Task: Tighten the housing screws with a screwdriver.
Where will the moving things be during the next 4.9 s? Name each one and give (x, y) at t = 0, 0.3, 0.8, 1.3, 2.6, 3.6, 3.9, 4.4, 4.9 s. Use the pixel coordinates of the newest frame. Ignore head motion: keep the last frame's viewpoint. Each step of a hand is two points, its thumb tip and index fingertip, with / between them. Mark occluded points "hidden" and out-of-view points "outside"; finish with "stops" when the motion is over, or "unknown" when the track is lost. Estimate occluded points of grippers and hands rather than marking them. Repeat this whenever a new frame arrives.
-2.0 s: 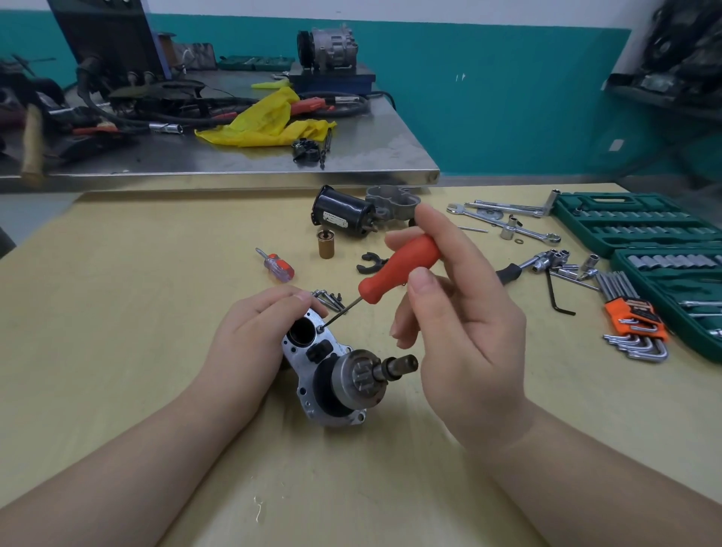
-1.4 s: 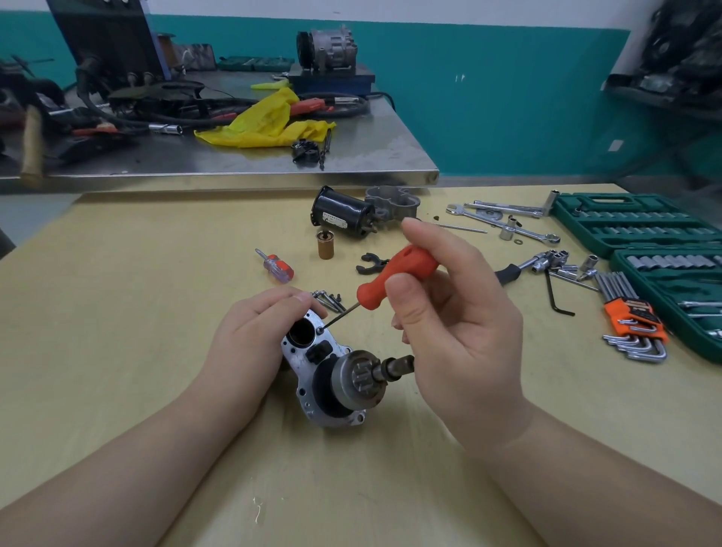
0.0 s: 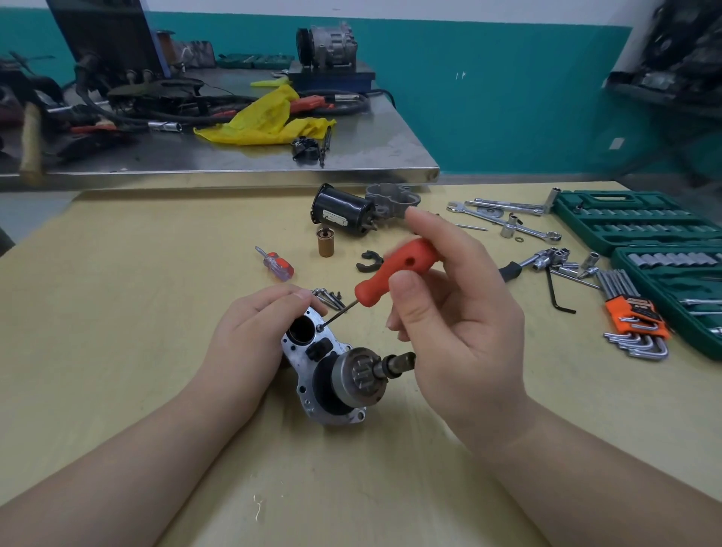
right hand: (401, 265)/(410, 210) (423, 265)/(423, 205) (400, 263)/(412, 209) (423, 263)/(426, 202) (405, 266)/(420, 224) (408, 263)/(426, 223) (407, 264)/(424, 228) (413, 267)/(415, 230) (386, 278)/(401, 247)

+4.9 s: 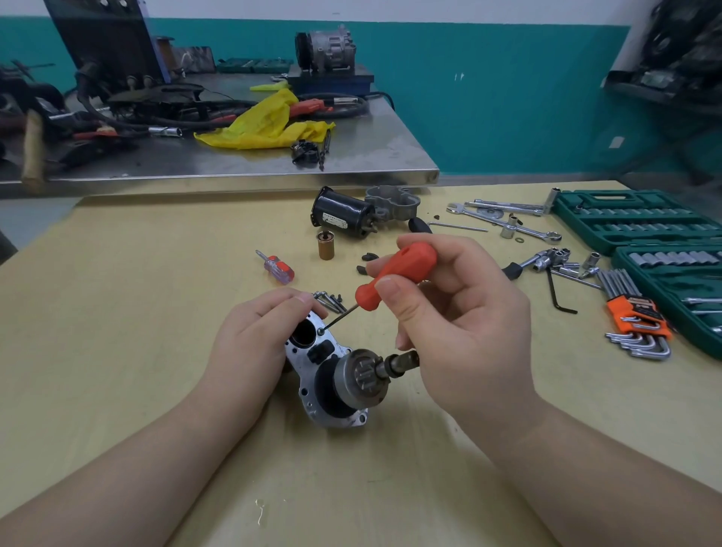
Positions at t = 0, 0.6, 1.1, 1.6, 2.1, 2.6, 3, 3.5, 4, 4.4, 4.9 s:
long red-handled screwdriver: (381, 285) (379, 286) (381, 280) (381, 283) (423, 248) (394, 297) (402, 273) stops
left hand: (304, 297)/(319, 318) (303, 297)/(319, 316) (306, 296)/(321, 316) (301, 296)/(316, 317) (305, 297)/(321, 319) (307, 302)/(324, 319) (308, 304)/(323, 323) (317, 310)/(323, 325) stops
right hand: (386, 281)/(400, 250) (417, 266)/(404, 224) (407, 262)/(406, 226) (400, 269)/(406, 236) (468, 226)/(461, 209) (395, 311)/(376, 305) (364, 289)/(353, 285) (340, 287)/(336, 296) (380, 279)/(380, 278) (389, 282)/(379, 277) (385, 288)/(374, 279)

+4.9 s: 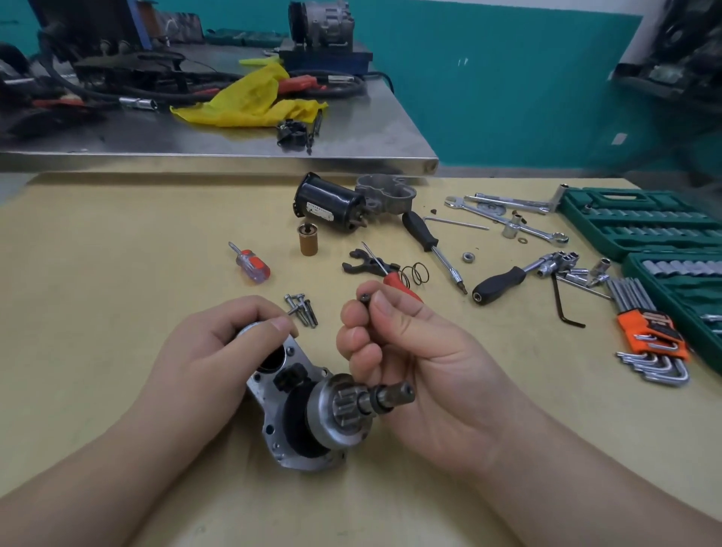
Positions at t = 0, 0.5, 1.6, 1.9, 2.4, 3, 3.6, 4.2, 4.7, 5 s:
starter motor housing with pinion shaft: (302, 403) (301, 403) (300, 404) (301, 403) (307, 351) (333, 350) (338, 340) (333, 347) (331, 358) (331, 358)
small dark housing screw: (290, 351) (290, 351) (290, 351) (290, 351) (280, 322) hidden hidden hidden hidden hidden
small dark housing screw: (365, 299) (366, 301) (360, 313) (358, 315) (420, 263) (426, 256) hidden hidden hidden (367, 297)
left hand: (282, 325)/(295, 336) (283, 326)/(296, 333) (281, 329)/(296, 332) (280, 327)/(294, 333) (248, 276)/(272, 314) (327, 359)/(312, 343) (361, 396)/(339, 362) (339, 408)/(326, 353) (309, 365)/(306, 337) (292, 332)/(304, 352)
right hand: (366, 305)/(353, 293) (367, 311)/(352, 292) (353, 326)/(355, 294) (351, 331)/(355, 296) (414, 274)/(414, 262) (433, 264)/(431, 264) (396, 284)/(394, 282) (398, 287)/(395, 287) (397, 281)/(393, 273) (380, 296)/(381, 289)

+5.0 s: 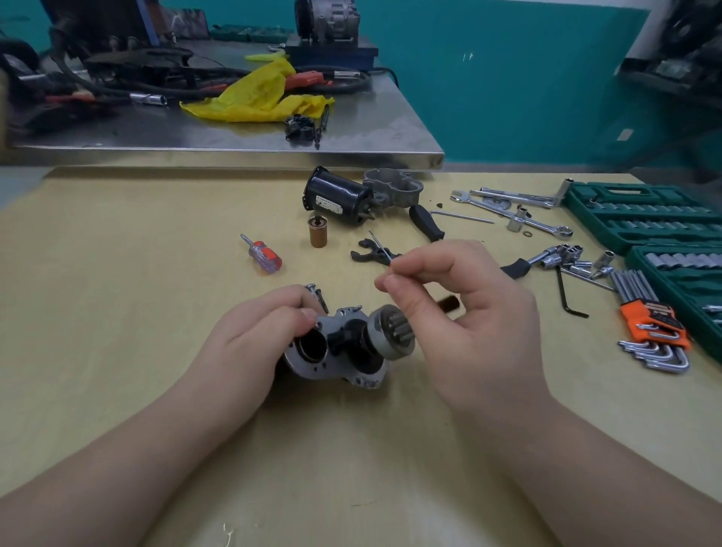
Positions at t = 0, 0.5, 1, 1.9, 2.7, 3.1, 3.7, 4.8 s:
starter motor housing with pinion shaft: (344, 342) (323, 337) (316, 328) (320, 320) (320, 319) (317, 320) (327, 310) (335, 320)
black-handled bit driver: (525, 265) (525, 265) (525, 265) (525, 265) (525, 265) (525, 265) (525, 265) (481, 278)
small dark housing screw: (380, 282) (340, 326) (322, 339) hidden hidden hidden (328, 329) hidden
left hand: (308, 317)/(319, 336) (301, 295)/(311, 312) (298, 292)/(309, 315) (298, 289)/(292, 320) (294, 291)/(301, 313) (298, 274)/(309, 321) (332, 339)/(322, 299) (315, 319)/(315, 308)
right hand: (392, 282)/(394, 274) (361, 319)/(359, 319) (339, 339)/(333, 336) (337, 345)/(320, 332) (339, 343)/(324, 335) (327, 339)/(326, 343) (343, 323)/(328, 325) (497, 265)/(477, 248)

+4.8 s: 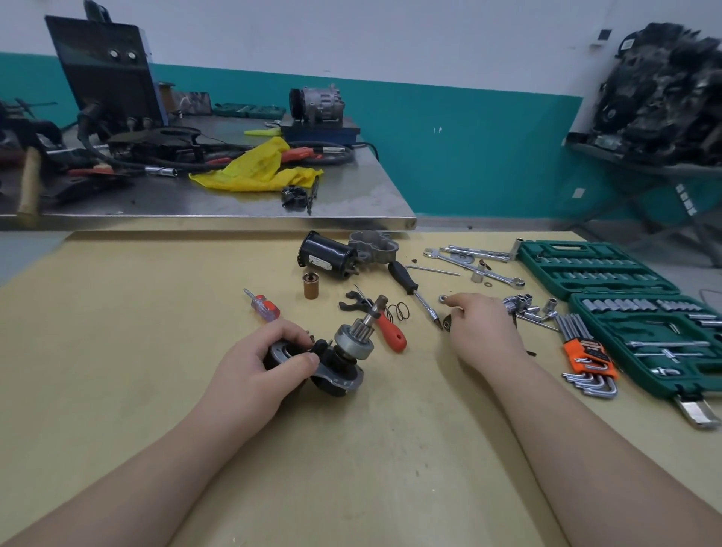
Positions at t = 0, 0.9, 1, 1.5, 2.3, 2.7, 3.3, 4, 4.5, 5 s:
black-handled bit driver: (449, 323) (483, 276) (490, 265) (423, 270) (382, 301) (381, 303) (378, 301) (378, 299) stops
left hand: (312, 359)/(311, 350) (311, 359)/(312, 343) (312, 360)/(309, 340) (317, 362)/(307, 364) (321, 374)/(307, 370) (321, 378)/(308, 374) (319, 376)/(306, 374) (321, 376)/(308, 364) (333, 390)/(307, 334) (331, 386)/(306, 340)
right hand: (462, 311)/(445, 298) (473, 280)/(475, 250) (487, 269)/(492, 244) (481, 233)/(470, 221) (425, 251)/(419, 234) (419, 251)/(415, 231) (416, 264)/(426, 228) (401, 260)/(427, 234) (392, 262)/(422, 228) (388, 260)/(420, 232)

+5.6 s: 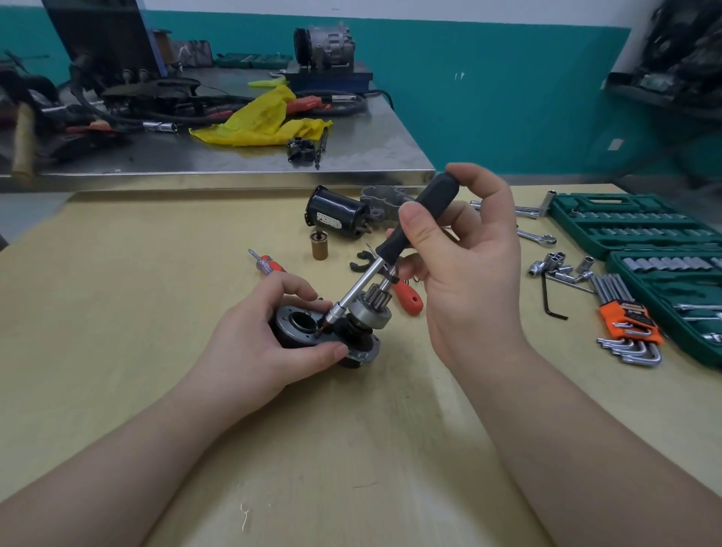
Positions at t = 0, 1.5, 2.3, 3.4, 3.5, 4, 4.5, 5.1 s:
small dark housing screw: (318, 332) (320, 333) (321, 336) (323, 340) (322, 340) (323, 340) (324, 343) (324, 346)
left hand: (340, 355)/(314, 307) (341, 355)/(316, 306) (342, 356)/(318, 307) (350, 364)/(322, 311) (345, 361)/(320, 310) (348, 361)/(321, 309) (349, 366)/(323, 313) (351, 365)/(328, 312)
right hand: (401, 211)/(439, 176) (428, 207)/(432, 168) (420, 203)/(436, 176) (421, 205)/(435, 162) (415, 203)/(438, 169) (419, 206)/(426, 159) (420, 199)/(435, 175) (413, 198)/(430, 171)

